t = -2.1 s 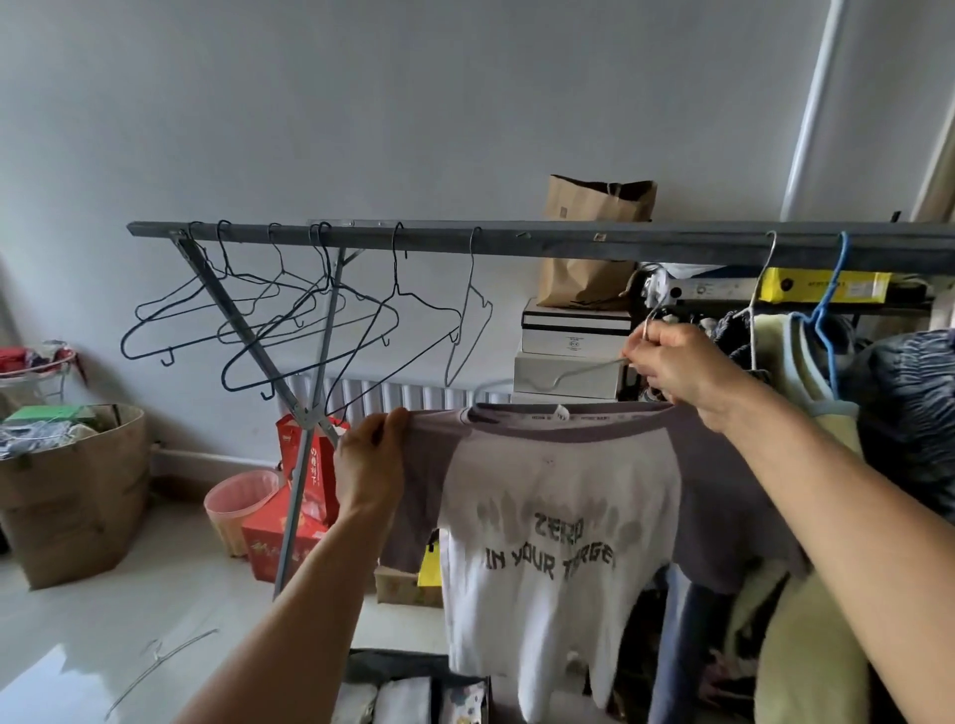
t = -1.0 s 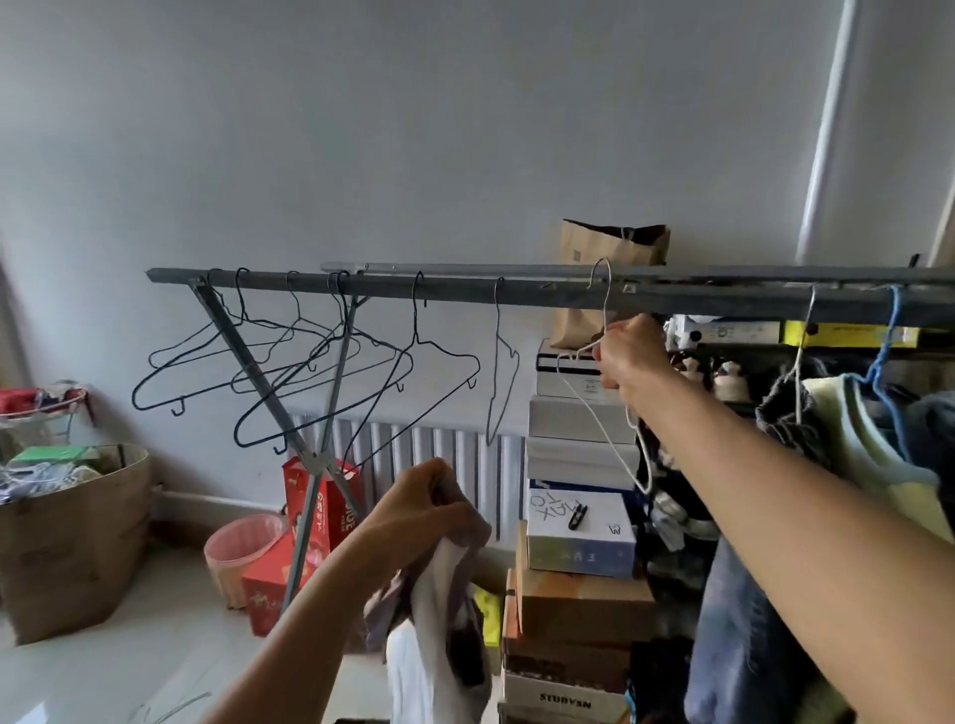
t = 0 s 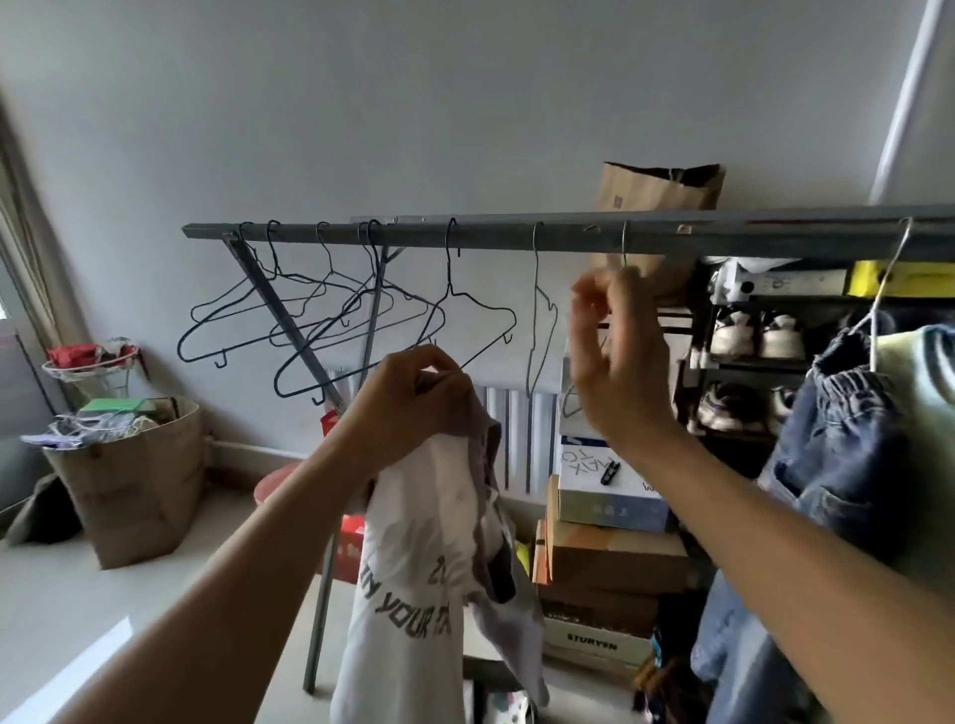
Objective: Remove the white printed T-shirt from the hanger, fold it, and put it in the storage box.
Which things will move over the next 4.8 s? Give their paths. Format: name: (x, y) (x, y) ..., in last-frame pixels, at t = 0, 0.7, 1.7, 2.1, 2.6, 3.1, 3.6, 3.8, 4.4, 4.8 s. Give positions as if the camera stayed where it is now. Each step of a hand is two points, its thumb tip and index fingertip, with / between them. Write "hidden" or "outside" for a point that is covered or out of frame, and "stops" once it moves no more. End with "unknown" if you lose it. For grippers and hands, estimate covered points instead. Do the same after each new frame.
white printed T-shirt with purple sleeves: (425, 567) (381, 620) (449, 630) (452, 655) (450, 588) (405, 594) (411, 544) (401, 542) (448, 538) (431, 584)
thin white wire hanger: (622, 321) (611, 350) stops
left hand: (464, 385)/(461, 394) (276, 404)/(276, 412) (361, 453)/(355, 485) (384, 441)/(432, 481) (458, 492)/(438, 474) (474, 410)/(428, 419) (424, 357)/(392, 378) (411, 357)/(390, 377) (432, 339)/(438, 351) (461, 345)/(453, 369)
right hand: (575, 299)/(580, 287) (505, 468)/(500, 477) (477, 434)/(484, 472) (418, 467)/(431, 488) (457, 460)/(439, 458) (510, 515)/(512, 509) (481, 509)/(510, 451) (504, 491)/(498, 490) (525, 395)/(533, 405) (438, 493)/(443, 488)

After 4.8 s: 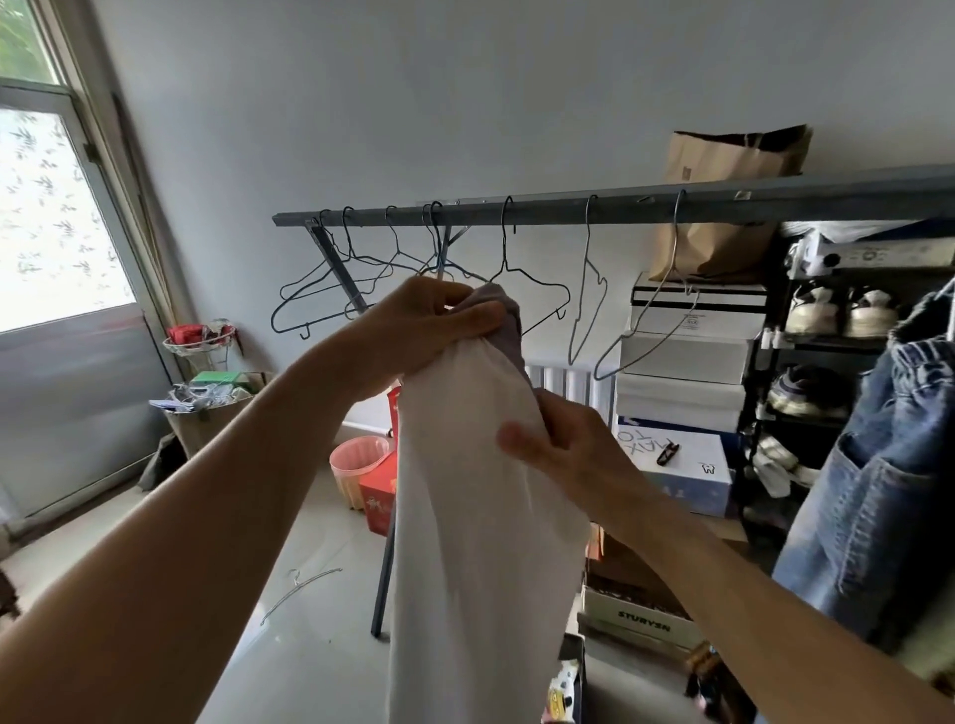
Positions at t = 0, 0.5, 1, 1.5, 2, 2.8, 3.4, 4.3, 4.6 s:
white printed T-shirt with purple sleeves: (477, 508) (537, 516) (539, 511) (476, 559) (540, 571) (538, 506) (513, 495) (448, 487) (417, 487)
left hand: (507, 304)/(502, 328) (398, 361)/(484, 401) (487, 439)/(490, 407) (491, 426)/(483, 378) (459, 401)/(463, 404) (457, 441)/(535, 469) (458, 413)/(489, 421) (429, 506)/(422, 482) (377, 495)/(391, 480)
right hand: (485, 431)/(491, 432) (534, 381)/(516, 388) (547, 388)/(532, 390) (489, 522)/(498, 396) (535, 445)/(556, 449) (539, 417)/(521, 452) (508, 430)/(495, 451) (467, 373)/(461, 391) (430, 387)/(444, 407)

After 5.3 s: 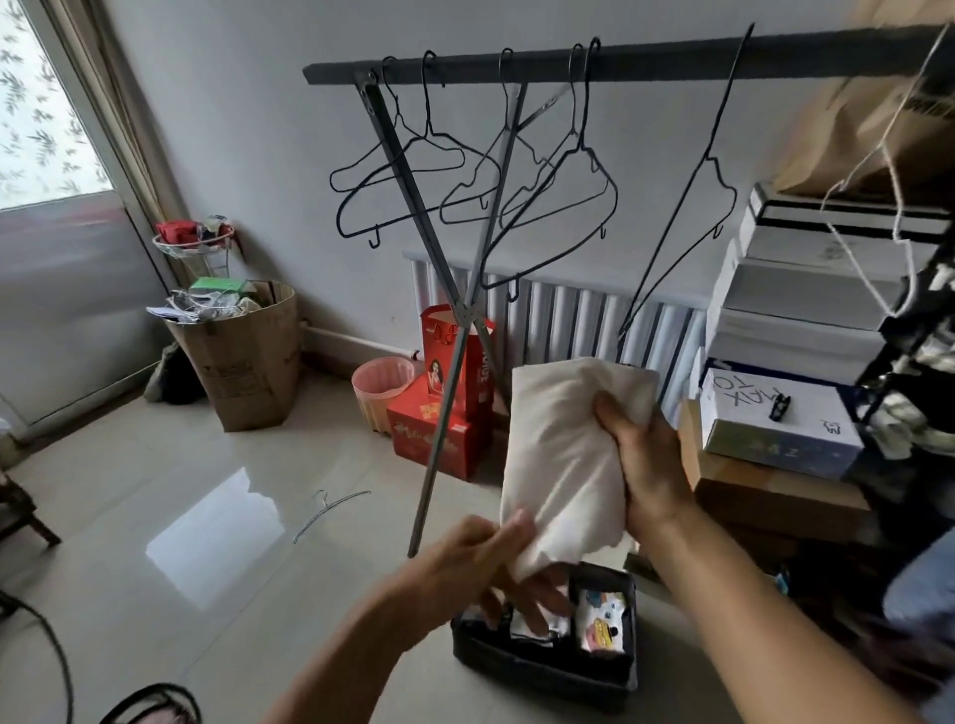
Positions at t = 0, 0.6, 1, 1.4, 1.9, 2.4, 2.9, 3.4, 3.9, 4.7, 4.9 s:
white printed T-shirt with purple sleeves: (567, 455) (559, 482) (564, 511) (551, 530) (561, 564) (546, 589) (558, 619) (572, 638) (596, 603) (598, 616) (598, 618)
left hand: (525, 509)/(544, 578) (488, 397)/(513, 407) (550, 485)/(556, 494) (532, 509)/(540, 517) (532, 550)/(553, 555) (536, 580)/(546, 576) (543, 594)/(548, 593) (557, 610)/(566, 624) (580, 617)/(585, 590) (580, 644)/(586, 626) (583, 651)/(578, 650)
right hand: (594, 395)/(593, 385) (568, 393)/(554, 412) (596, 442)/(583, 447) (566, 523)/(558, 525) (575, 562)/(581, 555) (565, 582)/(570, 588) (571, 601)/(582, 595) (583, 626)/(583, 617) (608, 603)/(617, 584) (598, 638)/(590, 619) (594, 640)/(594, 617)

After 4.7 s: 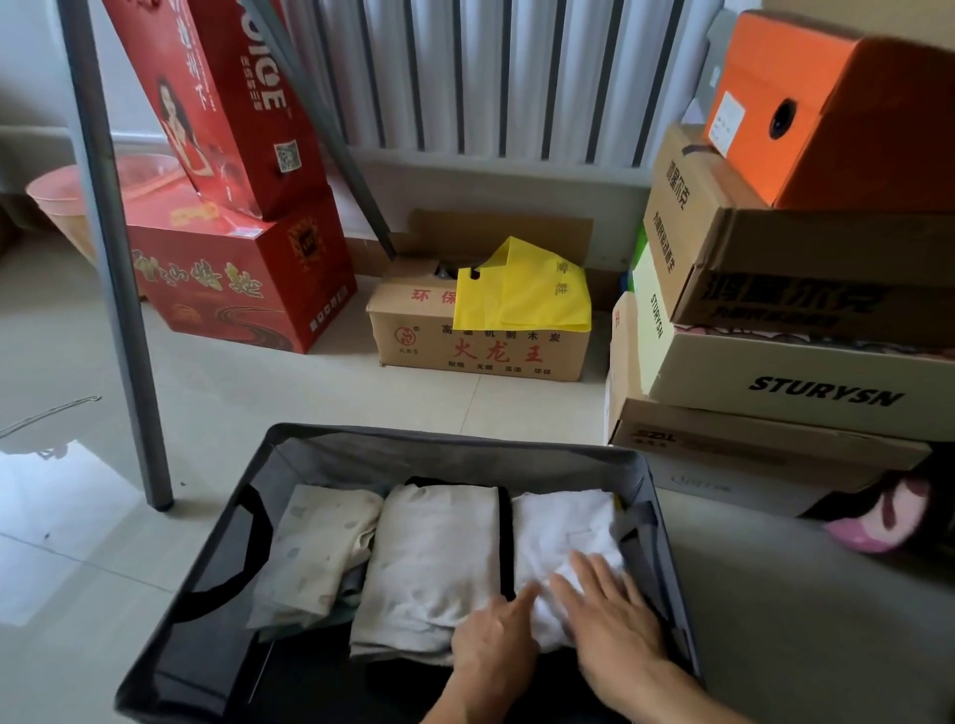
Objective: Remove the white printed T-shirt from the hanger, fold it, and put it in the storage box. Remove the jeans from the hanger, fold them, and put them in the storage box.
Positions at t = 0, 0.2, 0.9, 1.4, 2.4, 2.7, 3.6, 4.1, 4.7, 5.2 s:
left hand: (530, 629)/(541, 580) (538, 646)/(527, 640) outside unknown
right hand: (573, 607)/(550, 563) (564, 615)/(556, 558) outside unknown

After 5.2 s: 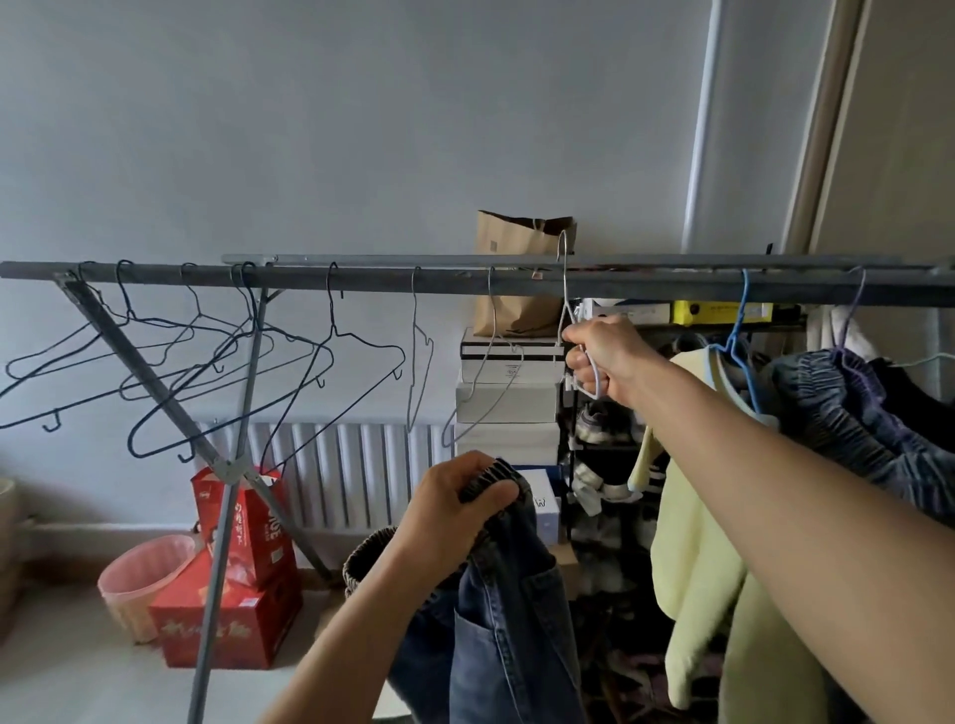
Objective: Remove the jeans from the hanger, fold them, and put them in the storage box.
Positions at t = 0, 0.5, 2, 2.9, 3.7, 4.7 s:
blue jeans: (492, 620) (479, 608) (524, 613) (492, 611) (446, 609) (419, 640)
white hanger: (576, 340) (562, 368) stops
left hand: (510, 484)/(507, 490) (491, 451)/(495, 457) (468, 554)/(423, 561) (471, 466)/(420, 476) (478, 440)/(446, 436) (246, 592)/(378, 551)
right hand: (572, 339)/(566, 342) (592, 351)/(610, 372) (557, 440)/(585, 445) (576, 440)/(597, 428) (527, 480)/(534, 435) (498, 521)/(469, 535)

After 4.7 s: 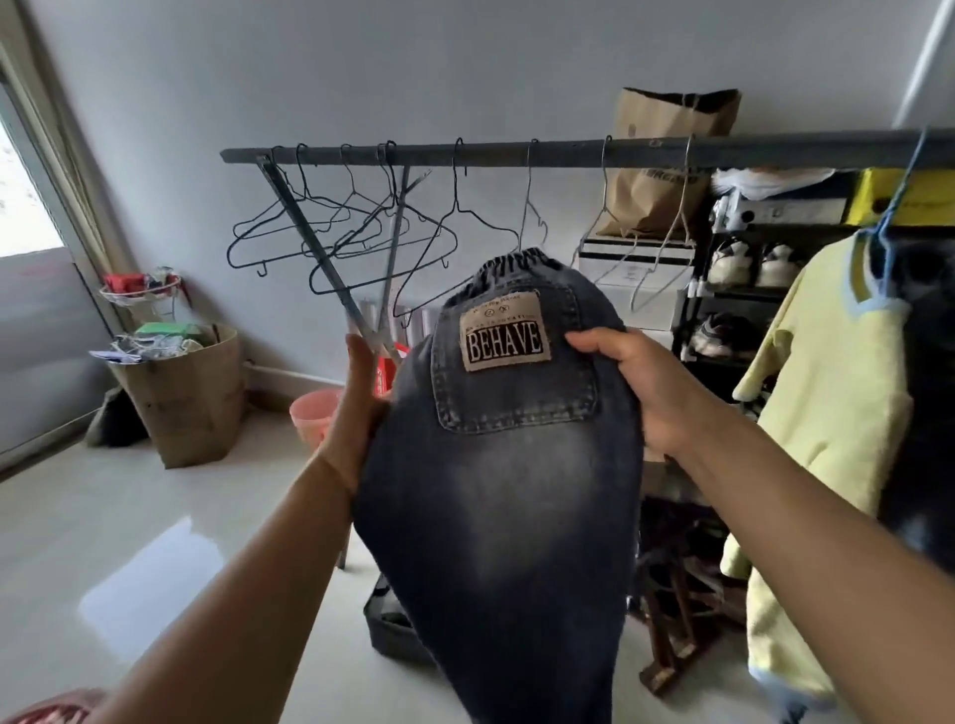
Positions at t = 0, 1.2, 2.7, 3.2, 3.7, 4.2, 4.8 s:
blue jeans: (507, 485) (413, 483) (405, 455) (393, 477) (430, 478) (414, 454) (387, 457)
left hand: (378, 330)/(468, 354) (412, 357)/(424, 372) (351, 321)/(385, 338) (310, 331)/(354, 344) (348, 373)/(322, 350) (344, 357)/(328, 343) (338, 300)/(349, 321)
right hand: (561, 338)/(535, 342) (421, 457)/(417, 316) (494, 327)/(501, 369) (437, 362)/(448, 391) (480, 377)/(502, 367) (490, 352)/(490, 346) (441, 425)/(447, 417)

